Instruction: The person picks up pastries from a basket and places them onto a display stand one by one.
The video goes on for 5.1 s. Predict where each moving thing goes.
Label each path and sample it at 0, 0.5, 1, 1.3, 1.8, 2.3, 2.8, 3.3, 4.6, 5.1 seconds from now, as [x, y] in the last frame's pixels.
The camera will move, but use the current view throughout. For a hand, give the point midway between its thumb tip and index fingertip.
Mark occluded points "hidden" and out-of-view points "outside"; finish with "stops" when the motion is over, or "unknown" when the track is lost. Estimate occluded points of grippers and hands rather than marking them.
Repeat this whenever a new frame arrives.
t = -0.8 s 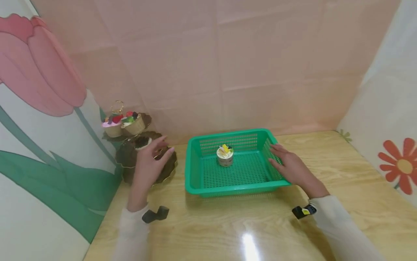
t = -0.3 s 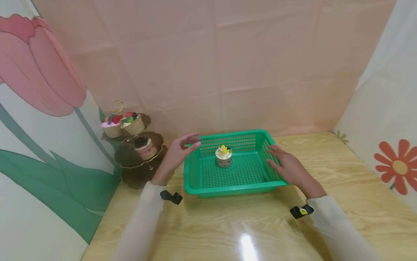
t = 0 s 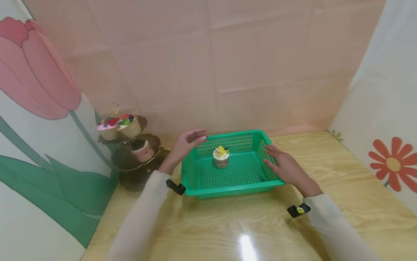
cupcake with white cream and yellow topping: [221, 157] [221, 157] [221, 157] [221, 157] [221, 157] [221, 154] [216, 143] [209, 142] [160, 155] [140, 161]
left hand: [214, 134] [228, 135] [229, 143] [228, 151] [228, 155] [229, 152] [224, 141] [216, 139] [166, 152] [143, 159]

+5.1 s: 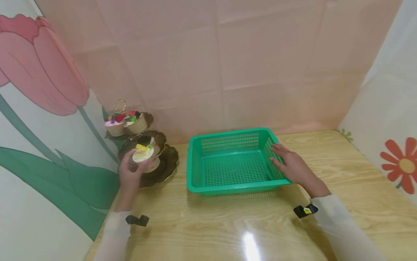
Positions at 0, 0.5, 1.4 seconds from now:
cupcake with white cream and yellow topping: [146, 157] [128, 158] [127, 150]
left hand: [149, 156] [133, 155] [132, 147]

